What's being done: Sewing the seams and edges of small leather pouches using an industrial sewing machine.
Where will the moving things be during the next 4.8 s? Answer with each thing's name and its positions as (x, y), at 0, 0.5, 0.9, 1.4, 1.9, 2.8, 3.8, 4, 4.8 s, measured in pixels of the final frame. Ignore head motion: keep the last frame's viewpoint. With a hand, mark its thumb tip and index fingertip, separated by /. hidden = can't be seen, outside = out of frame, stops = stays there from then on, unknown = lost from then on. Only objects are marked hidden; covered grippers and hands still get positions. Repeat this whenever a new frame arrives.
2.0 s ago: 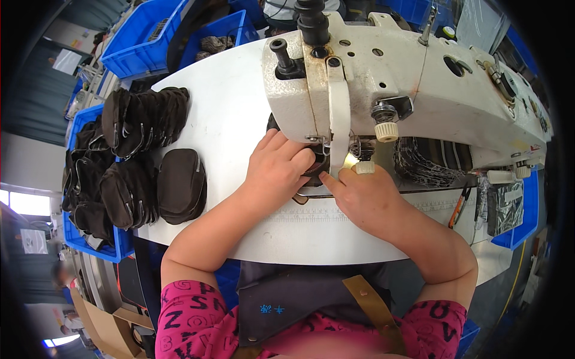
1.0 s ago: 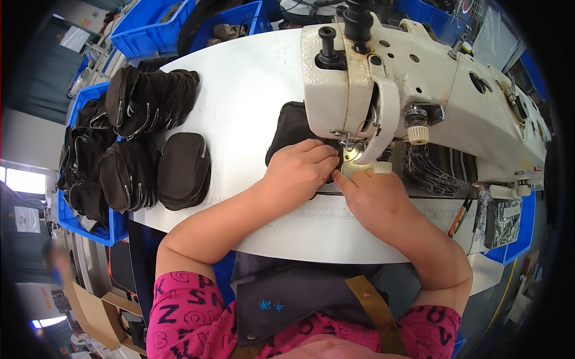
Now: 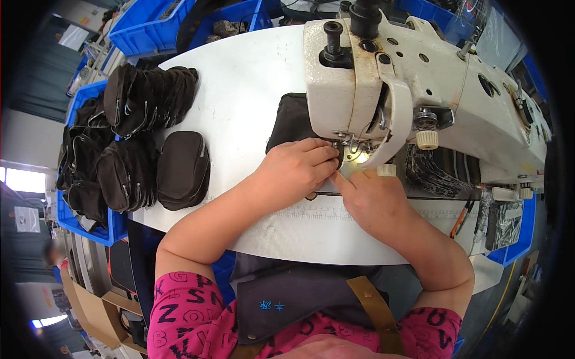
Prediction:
right hand: (354, 196)/(337, 171) (353, 194)/(336, 171) (355, 188)/(341, 167) (354, 187)/(340, 166) (355, 187)/(342, 172) (357, 182)/(345, 165) (354, 189)/(341, 175) (354, 187)/(339, 172) (358, 183)/(339, 159)

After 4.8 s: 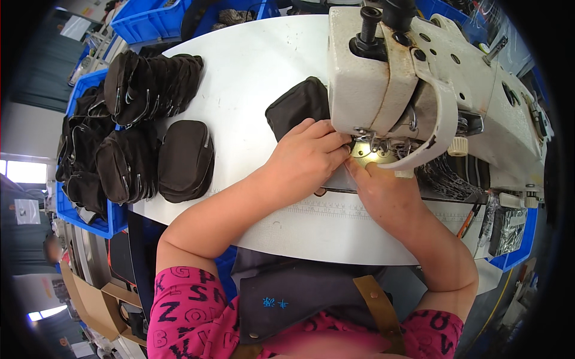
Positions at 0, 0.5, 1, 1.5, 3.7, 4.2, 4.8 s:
dark zippered pouch with plaid lining: (299, 110) (293, 129) (289, 126) (301, 115) (292, 133) (293, 139) (292, 126)
left hand: (330, 165)/(341, 152) (340, 174)/(347, 153) (342, 168)/(348, 147) (311, 163)/(331, 155) (333, 180)/(342, 171) (336, 182)/(345, 172) (338, 166)/(346, 153)
right hand: (368, 180)/(349, 154) (374, 178)/(357, 156) (370, 174)/(354, 153) (353, 187)/(341, 166) (346, 215)/(342, 192) (349, 218)/(343, 193) (343, 206)/(339, 180)

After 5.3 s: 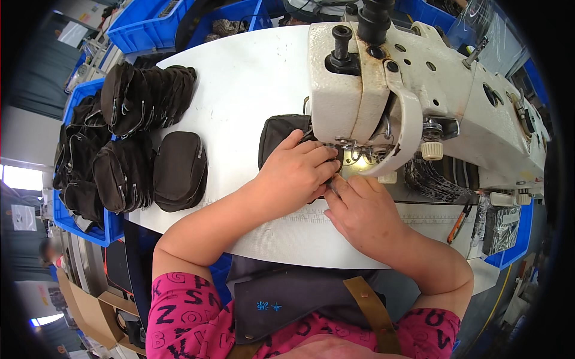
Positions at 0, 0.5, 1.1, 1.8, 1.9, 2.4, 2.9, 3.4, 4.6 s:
dark zippered pouch with plaid lining: (282, 135) (283, 133) (284, 125) (273, 126) (272, 125) (273, 128) (273, 130) (272, 125) (280, 130)
left hand: (322, 186)/(335, 165) (326, 176)/(334, 157) (321, 155)/(324, 142) (314, 160)/(325, 149) (315, 161)/(326, 150) (320, 168)/(320, 162) (322, 169)/(329, 156) (325, 159)/(331, 150) (325, 171)/(337, 159)
right hand: (335, 215)/(332, 191) (338, 204)/(336, 180) (331, 205)/(326, 178) (327, 203)/(328, 178) (326, 204)/(329, 177) (328, 202)/(333, 172) (328, 204)/(332, 175) (329, 204)/(331, 176) (334, 205)/(334, 179)

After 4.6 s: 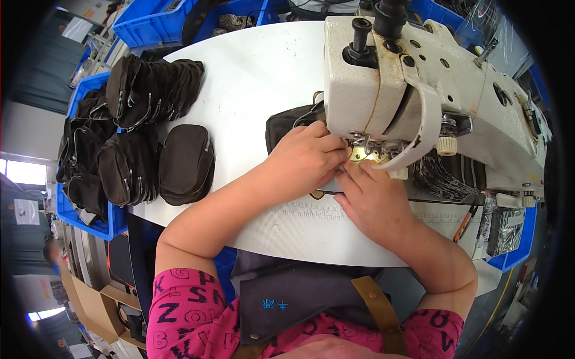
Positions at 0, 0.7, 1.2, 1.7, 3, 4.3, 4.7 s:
dark zippered pouch with plaid lining: (289, 125) (294, 126) (295, 130) (296, 130) (303, 145) (318, 145) (313, 148)
left hand: (334, 167)/(345, 155) (333, 163)/(342, 153) (336, 164)/(343, 150) (336, 166)/(342, 152) (344, 173)/(345, 151) (336, 192)/(333, 177) (332, 193)/(344, 173)
right hand: (342, 202)/(342, 175) (342, 197)/(347, 174) (343, 193)/(349, 168) (345, 191)/(348, 165) (362, 199)/(358, 187) (359, 182)/(360, 178) (360, 192)/(355, 180)

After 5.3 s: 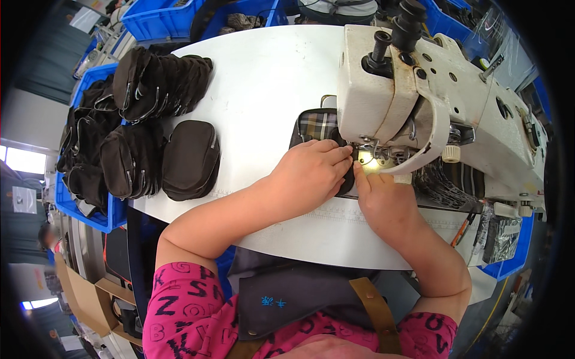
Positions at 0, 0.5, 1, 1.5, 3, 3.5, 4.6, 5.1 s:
dark zippered pouch with plaid lining: (318, 135) (322, 121) (333, 125) (322, 126) hidden hidden hidden hidden
dark zippered pouch: (190, 158) (190, 158) (190, 158) (190, 158) (193, 154) (198, 159) (288, 259) (290, 286)
plaid fabric lining piece: (462, 178) (462, 178) (462, 178) (462, 178) (462, 178) (451, 160) (322, 184) (322, 184)
left hand: (337, 179)/(344, 161) (341, 165)/(349, 148) (338, 144)/(344, 137) (315, 129)/(311, 103) (198, 157)/(179, 134) (185, 144)/(175, 125) (263, 226)/(277, 210) (293, 255)/(308, 240)
right hand: (369, 191)/(360, 166) (369, 187)/(364, 173) (370, 180)/(362, 157) (367, 167)/(358, 149) (452, 169)/(456, 154) (457, 151)/(459, 149) (290, 248)/(300, 243) (285, 266)/(287, 270)

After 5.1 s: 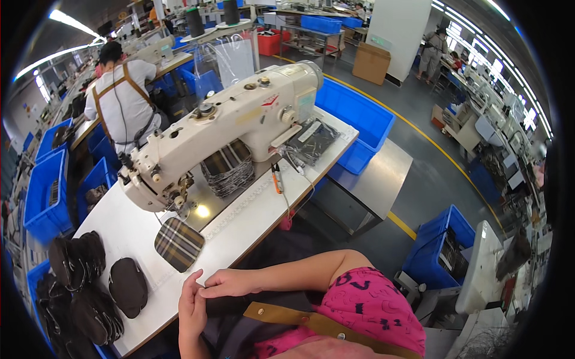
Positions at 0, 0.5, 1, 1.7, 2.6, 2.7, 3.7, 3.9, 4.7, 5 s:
dark zippered pouch: (216, 303) (209, 306) (211, 307) (202, 301) (185, 265) (185, 265) (184, 263) (185, 265) stops
plaid fabric lining piece: (179, 243) (179, 243) (179, 243) (179, 243) (177, 226) (179, 227) hidden hidden hidden hidden
left hand: (201, 288)/(200, 274) (173, 290)/(176, 287) (193, 288)/(194, 281) (187, 285)/(184, 286) (174, 237)/(177, 238) (178, 232)/(179, 232) (177, 231)/(177, 230) (179, 233)/(178, 231) stops
right hand: (203, 296)/(213, 301) (215, 300)/(224, 300) (216, 310)/(221, 300) (198, 279)/(198, 271) (207, 251)/(196, 244) (210, 251)/(200, 245) (206, 245)/(198, 240) (206, 248)/(196, 245) (210, 250)/(202, 247) (212, 251)/(201, 245)

